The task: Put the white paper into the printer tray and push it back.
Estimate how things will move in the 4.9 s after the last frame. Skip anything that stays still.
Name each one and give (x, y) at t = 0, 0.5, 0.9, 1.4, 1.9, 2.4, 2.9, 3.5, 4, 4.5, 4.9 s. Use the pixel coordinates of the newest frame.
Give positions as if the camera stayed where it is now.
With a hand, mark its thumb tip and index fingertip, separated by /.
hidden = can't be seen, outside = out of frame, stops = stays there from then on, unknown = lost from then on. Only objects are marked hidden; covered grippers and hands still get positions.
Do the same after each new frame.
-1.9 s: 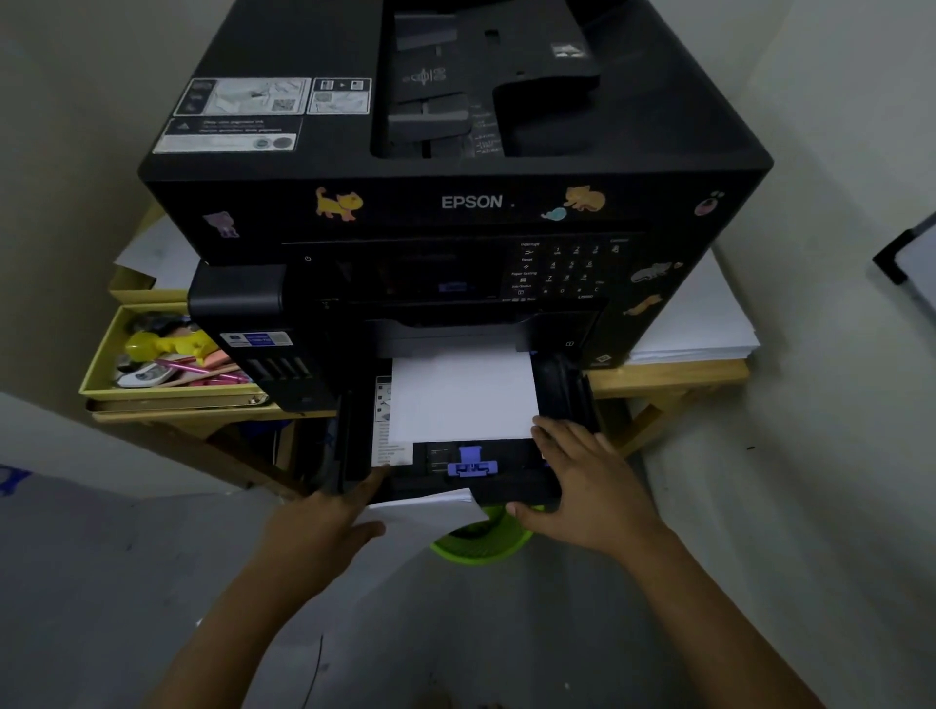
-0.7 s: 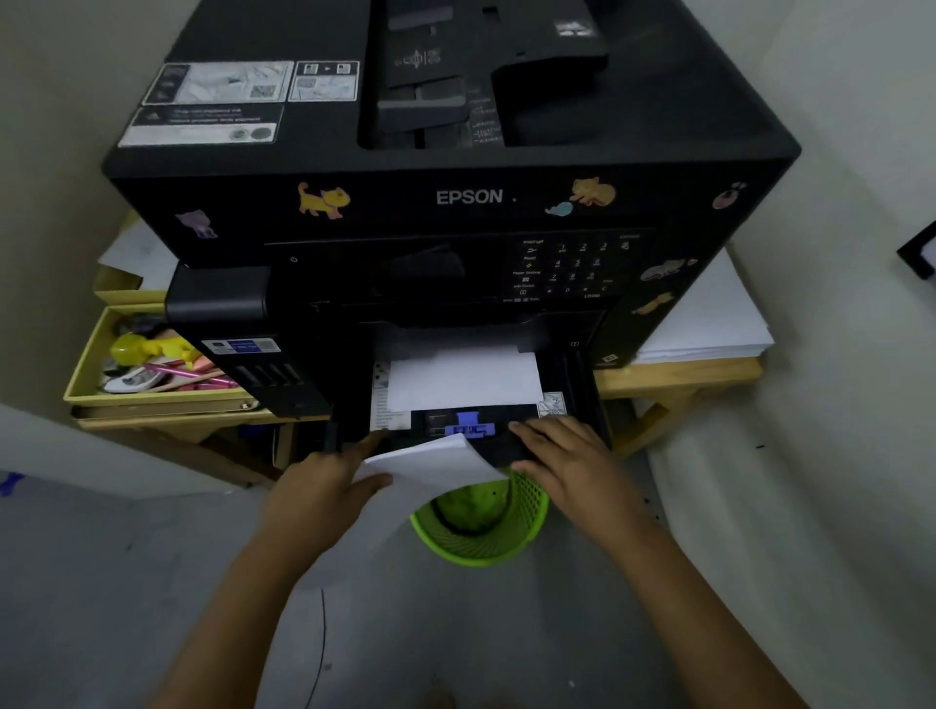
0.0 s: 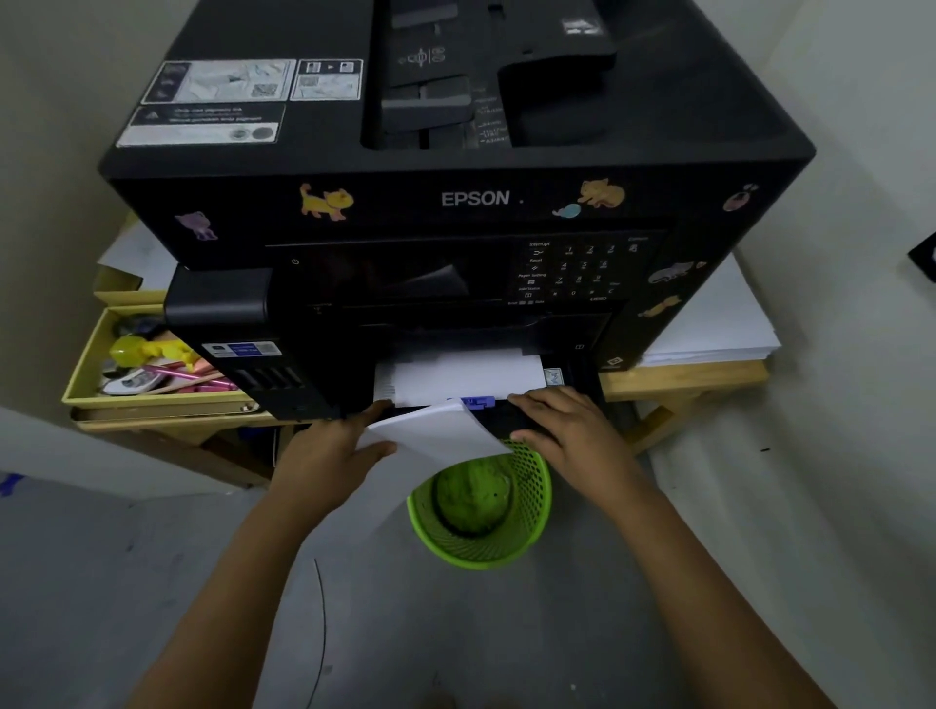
white paper stack: (402, 460) (407, 445) (415, 425) (406, 436) (412, 423) (413, 425) (425, 415) (407, 472) (369, 466) (341, 444) (325, 446)
black paper tray: (474, 395) (476, 382) (481, 363) (467, 367) (467, 363) (463, 354) (461, 347) (471, 345) (459, 326) stops
left hand: (393, 442)/(391, 392) (395, 427)/(389, 375) (405, 416)/(407, 381) (408, 419)/(421, 382) (404, 416)/(419, 374) (404, 428)/(420, 381) (423, 397)/(435, 356) (400, 434)/(391, 428) (353, 426)/(367, 400) (329, 408)/(351, 376) (313, 413)/(329, 382)
right hand: (518, 432)/(518, 393) (517, 416)/(518, 377) (518, 391)/(530, 361) (520, 386)/(544, 347) (520, 381)/(550, 347) (519, 368)/(556, 351) (524, 367)/(558, 352) (513, 377)/(540, 350) (506, 334)/(508, 331) (497, 341)/(494, 343) (502, 337)/(494, 341)

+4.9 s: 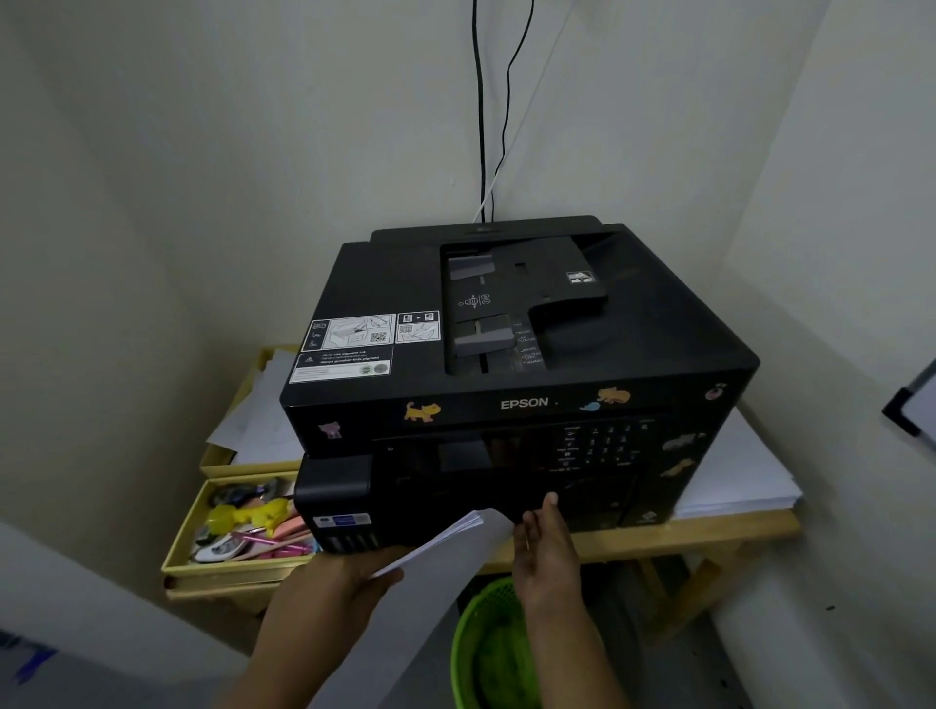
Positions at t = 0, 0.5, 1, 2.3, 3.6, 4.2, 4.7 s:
white paper stack: (409, 608) (418, 623) (434, 643) (443, 652) (528, 669) (542, 649) (550, 635)
black paper tray: (512, 510) (514, 508) (522, 534) (566, 589) (632, 547) stops
left hand: (400, 576)/(412, 547) (411, 584)/(423, 554) (416, 613)/(425, 616) (411, 619)/(402, 637) (481, 614)/(475, 620) (481, 577)/(476, 584) (494, 568)/(489, 576)
right hand: (545, 498)/(537, 500) (544, 499)/(529, 519) (547, 540)/(532, 566) (585, 657)/(579, 632) (593, 632)/(590, 609) (600, 612)/(590, 584) (609, 601)/(600, 577)

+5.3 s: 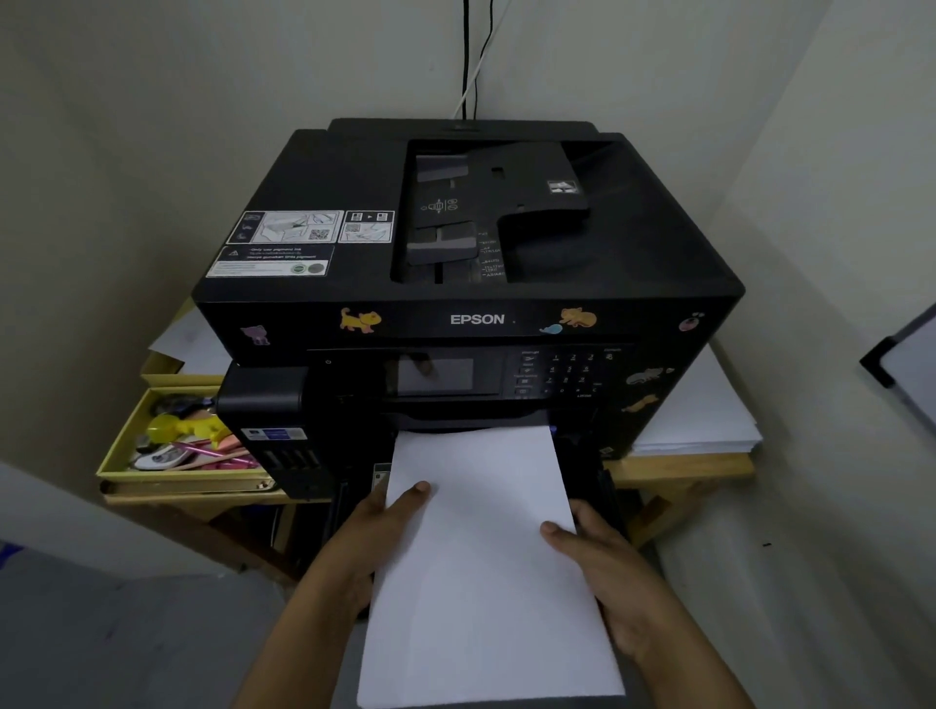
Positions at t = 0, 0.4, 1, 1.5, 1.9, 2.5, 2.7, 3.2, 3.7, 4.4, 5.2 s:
white paper stack: (483, 553) (479, 544) (478, 535) (477, 517) (476, 519) (476, 499) (476, 504) (475, 490) stops
left hand: (429, 480)/(430, 474) (426, 484)/(426, 475) (406, 474)/(410, 469) (403, 482)/(406, 476) (397, 518)/(400, 500) (398, 498)/(395, 473) (398, 520)/(388, 493) (393, 515)/(387, 481) (398, 534)/(380, 494) (405, 566)/(389, 495) (403, 555)/(394, 493)
right hand: (544, 528)/(542, 505) (539, 519)/(534, 499) (541, 498)/(535, 483) (540, 476)/(535, 478) (561, 522)/(552, 498) (550, 483)/(550, 462) (562, 509)/(562, 485) (562, 504)/(556, 479) (551, 523)/(556, 482) (541, 558)/(545, 493) (544, 549)/(542, 511)

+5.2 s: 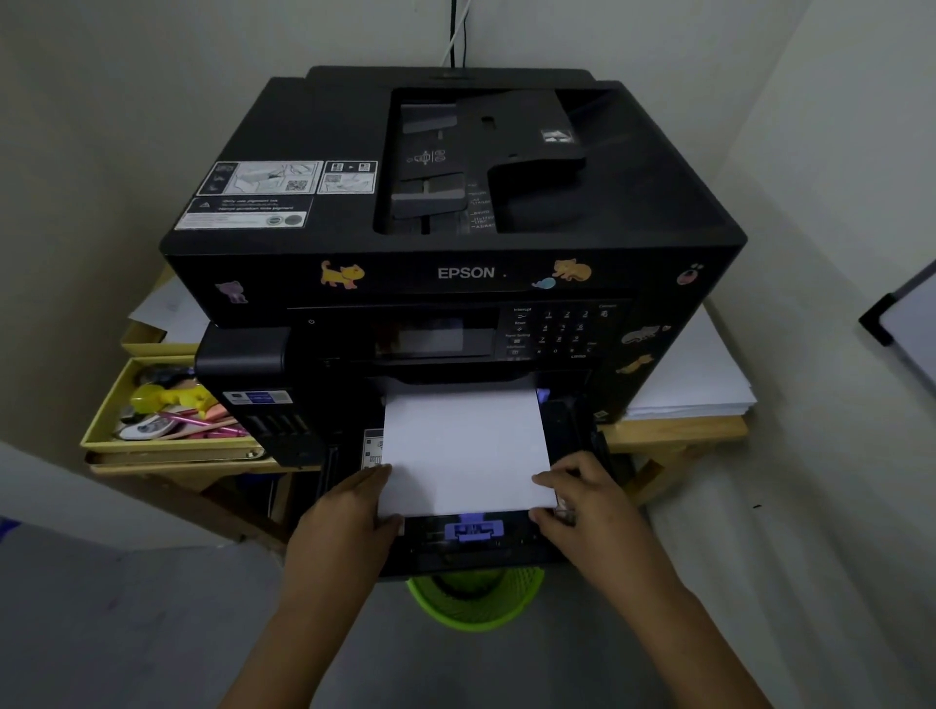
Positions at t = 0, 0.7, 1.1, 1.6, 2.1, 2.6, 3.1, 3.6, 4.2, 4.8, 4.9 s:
white paper stack: (465, 449) (465, 449) (466, 450) (466, 449) (464, 430) (462, 418) (462, 416) (462, 409) (456, 400) (465, 392) (465, 390)
black paper tray: (468, 520) (468, 520) (470, 537) (471, 527) (467, 472) (469, 430) (471, 431) (469, 414) (460, 393) (466, 376) (468, 373)
left hand: (395, 518)/(385, 457) (392, 516)/(387, 472) (421, 553)/(396, 486) (408, 579)/(415, 543) (405, 523)/(411, 489) (412, 486)/(413, 460) (413, 485)/(418, 453) (411, 469)/(416, 439) (410, 438)/(413, 411) (399, 429)/(395, 382) (399, 425)/(393, 374)
right hand: (537, 510)/(535, 473) (544, 507)/(539, 478) (535, 534)/(539, 495) (550, 569)/(533, 532) (538, 510)/(522, 483) (532, 484)/(518, 457) (529, 482)/(514, 454) (528, 464)/(513, 439) (523, 433)/(510, 409) (549, 422)/(556, 373) (547, 419)/(558, 368)

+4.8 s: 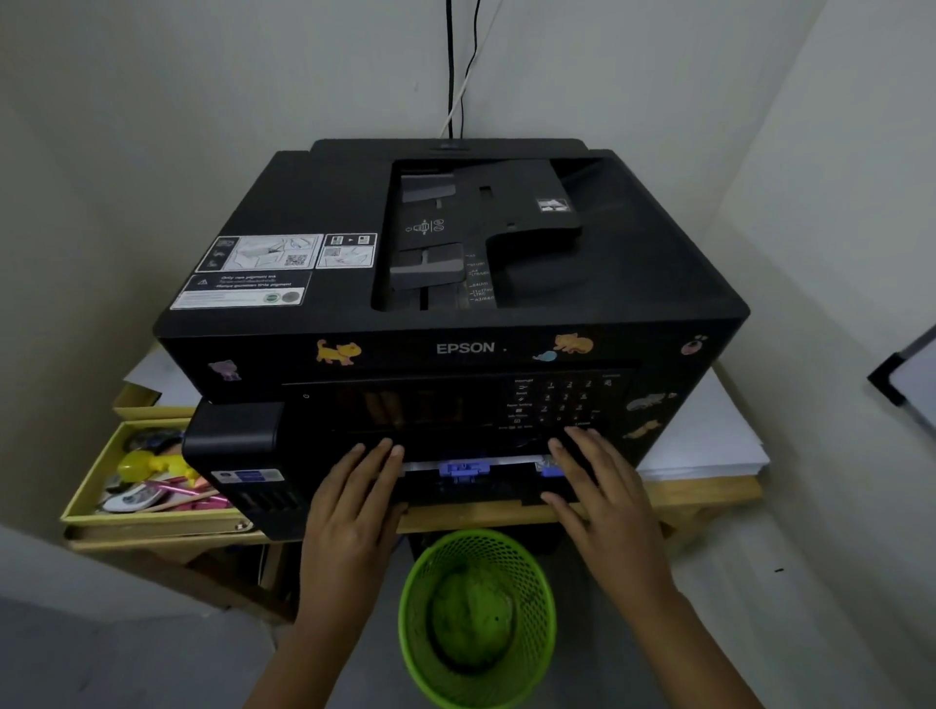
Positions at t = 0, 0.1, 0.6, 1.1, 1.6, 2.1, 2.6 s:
left hand: (395, 504)/(392, 454) (396, 499)/(390, 445) (393, 499)/(378, 445) (395, 495)/(380, 445) (397, 502)/(382, 440) (399, 475)/(380, 442) (400, 472)/(382, 441)
right hand: (554, 492)/(560, 441) (553, 489)/(561, 435) (549, 486)/(563, 431) (549, 480)/(561, 432) (550, 480)/(561, 431) (547, 467)/(561, 434) (547, 463)/(561, 435)

